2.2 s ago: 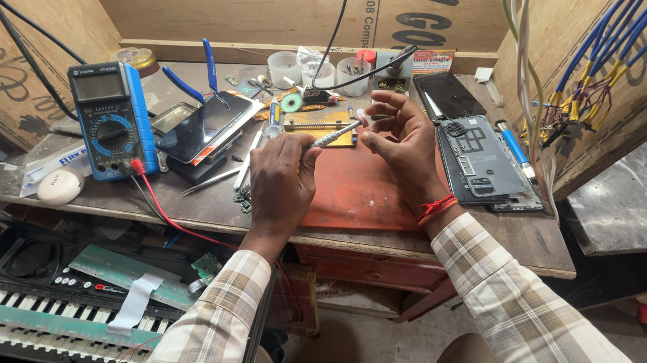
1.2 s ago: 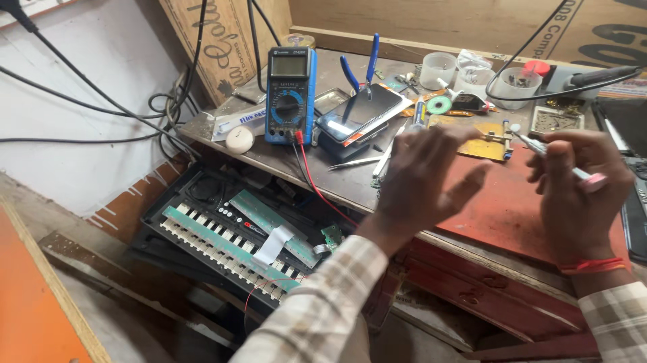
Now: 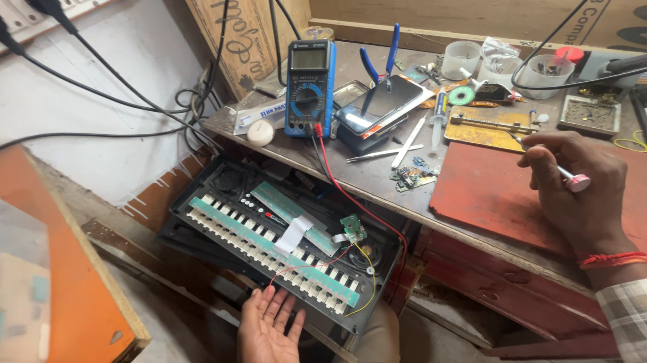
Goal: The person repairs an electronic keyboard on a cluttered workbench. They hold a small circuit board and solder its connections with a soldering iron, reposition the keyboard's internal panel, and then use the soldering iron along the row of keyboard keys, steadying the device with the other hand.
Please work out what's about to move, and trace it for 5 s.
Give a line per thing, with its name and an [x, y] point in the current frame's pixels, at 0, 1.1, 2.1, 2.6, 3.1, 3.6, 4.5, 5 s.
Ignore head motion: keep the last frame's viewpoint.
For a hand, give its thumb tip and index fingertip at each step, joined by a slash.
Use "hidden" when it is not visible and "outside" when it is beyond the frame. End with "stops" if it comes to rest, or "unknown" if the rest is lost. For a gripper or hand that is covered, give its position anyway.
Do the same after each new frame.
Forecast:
silver precision screwdriver with pink cap: [551, 164] [565, 165] [565, 167] [565, 169] [565, 168] [568, 171] [559, 171] [555, 167]
opened black electronic keyboard: [283, 240] [268, 245] [269, 244] [266, 243] [267, 243] [269, 247] [273, 254] [263, 242]
green button circuit board with ribbon cable: [295, 217] [295, 217] [295, 217] [295, 217] [295, 217] [270, 226] [278, 231] [273, 228]
left hand: [255, 291]/[275, 289] [235, 305]/[259, 300] [260, 295]/[251, 291] [224, 266]/[238, 284] [235, 266]/[244, 292] [235, 274]/[244, 298] [247, 285]/[255, 307] [238, 277]/[249, 302]

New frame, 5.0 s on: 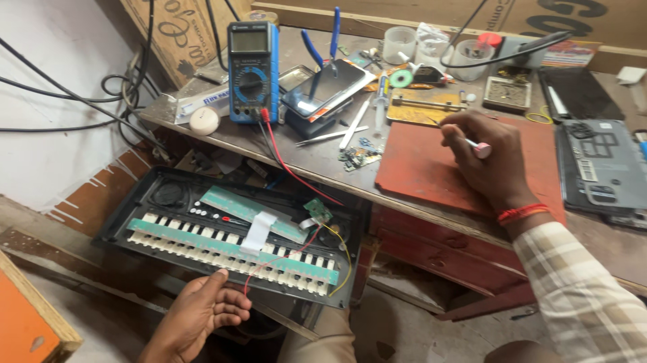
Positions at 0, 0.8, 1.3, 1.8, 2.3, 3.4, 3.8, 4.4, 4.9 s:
silver precision screwdriver with pink cap: [467, 142] [460, 142] [462, 140] [514, 121] outside [592, 128] [586, 144] [547, 180] [566, 183]
opened black electronic keyboard: [241, 234] [216, 240] [219, 243] [246, 227] [390, 160] [447, 174] [447, 171] [455, 161] [451, 169]
green button circuit board with ribbon cable: [255, 214] [230, 215] [233, 217] [263, 197] [397, 138] [447, 150] [447, 150] [452, 145] [452, 154]
left hand: [221, 268]/[233, 290] [203, 279]/[226, 300] [206, 289]/[229, 315] [233, 277]/[262, 308] [393, 207]/[430, 236] [454, 210]/[485, 231] [461, 204]/[489, 234] [367, 143]/[363, 135] [406, 159]/[413, 135]
right hand: [444, 127]/[445, 127] [442, 130]/[442, 128] [443, 127]/[443, 127] [494, 99]/[485, 100] outside [578, 107]/[564, 100] [570, 124]/[562, 119] [533, 163]/[543, 150] [555, 167]/[567, 162]

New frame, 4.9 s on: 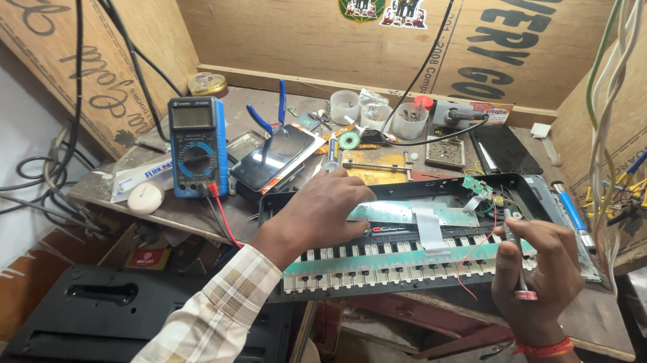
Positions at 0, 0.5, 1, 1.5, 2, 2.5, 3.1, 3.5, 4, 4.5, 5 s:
silver precision screwdriver with pink cap: [516, 252] [526, 250] [516, 258] [531, 249] [539, 246] [536, 245] [537, 245] [537, 245] [537, 245] [491, 241] [455, 236]
left hand: [365, 227]/[370, 201] [398, 227]/[406, 209] [399, 231]/[405, 209] [400, 225]/[404, 202] [399, 231]/[400, 204] [394, 236]/[391, 220] [391, 237]/[393, 222] stops
right hand: [504, 236]/[514, 230] [510, 237]/[519, 214] [493, 236]/[508, 221] [526, 262]/[529, 224] [540, 262]/[537, 225] [540, 261]/[534, 226] [538, 260]/[533, 226] [539, 261]/[535, 225] [540, 259]/[536, 224] [477, 227]/[476, 209] [437, 235]/[438, 220]

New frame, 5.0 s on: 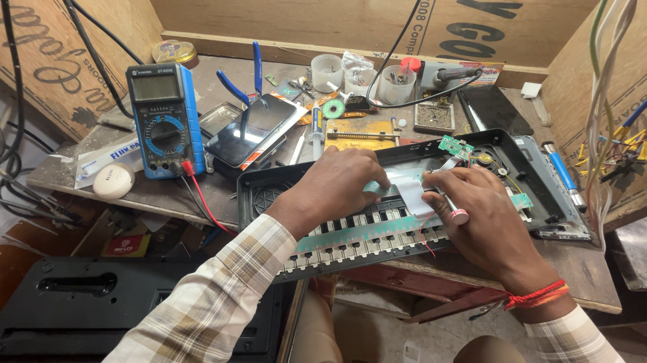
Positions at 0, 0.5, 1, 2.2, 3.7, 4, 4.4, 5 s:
silver precision screwdriver with pink cap: [445, 198] [445, 200] [445, 198] [373, 171] [372, 167] [372, 166] [378, 165] [382, 168]
green button circuit board with ribbon cable: [398, 184] [376, 186] stops
left hand: [376, 203]/[383, 190] [312, 208]/[315, 182] [310, 211]/[313, 193] stops
right hand: [426, 197]/[428, 182] [427, 195]/[427, 182] [427, 196]/[427, 181] [363, 196]/[363, 180] [364, 202]/[363, 180] [365, 200]/[363, 181] stops

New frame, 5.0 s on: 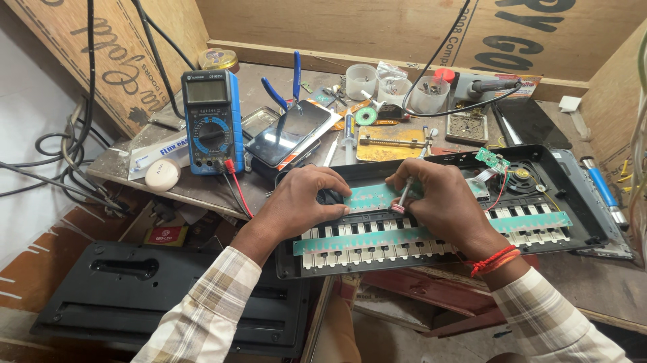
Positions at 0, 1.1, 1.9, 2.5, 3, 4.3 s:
silver precision screwdriver with pink cap: [412, 175] [411, 175] [410, 179] [410, 178] [560, 251] outside
green button circuit board with ribbon cable: [402, 194] [403, 193] [404, 195] [407, 195] [413, 193] [458, 190]
left hand: [345, 213]/[346, 198] [345, 215]/[352, 199] [344, 214]/[350, 199] [342, 215]/[350, 199] [355, 192]/[349, 164] [436, 275]/[468, 156]
right hand: [394, 201]/[395, 185] [394, 203]/[392, 184] [394, 205]/[391, 185] [396, 204]/[394, 186] [533, 259]/[523, 231] outside

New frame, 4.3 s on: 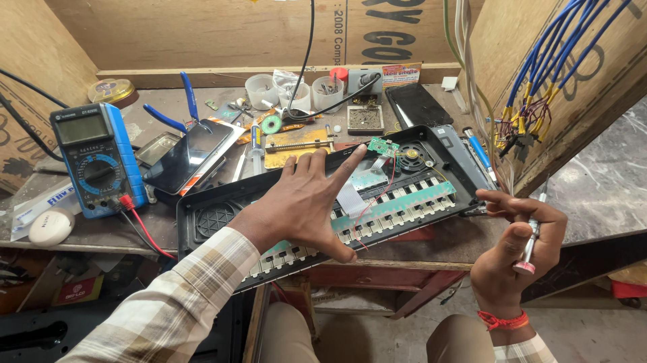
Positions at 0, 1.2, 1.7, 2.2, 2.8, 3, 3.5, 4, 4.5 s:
silver precision screwdriver with pink cap: [534, 226] [478, 190] [470, 190] [472, 188] [477, 192] [479, 195] [484, 199] [457, 159] [446, 131]
opened black electronic keyboard: [329, 205] [268, 196] [266, 200] stops
green button circuit board with ribbon cable: [359, 179] [306, 163] [305, 170] stops
grey smartphone back panel: [460, 156] [449, 162] [444, 162] [445, 164] [447, 166] [448, 167] [448, 165] [427, 121] [430, 109]
left hand: [351, 264]/[360, 146] [292, 244]/[299, 126] [285, 251]/[301, 137] [286, 254]/[305, 140] [287, 253]/[306, 141] [287, 253]/[306, 140] stops
right hand: [521, 229]/[513, 210] [432, 207]/[468, 185] [429, 204]/[460, 186] [431, 202]/[461, 185] [439, 202]/[466, 187] [439, 201]/[467, 187] [441, 194]/[467, 188] [421, 148]/[441, 145] [416, 128]/[437, 126]

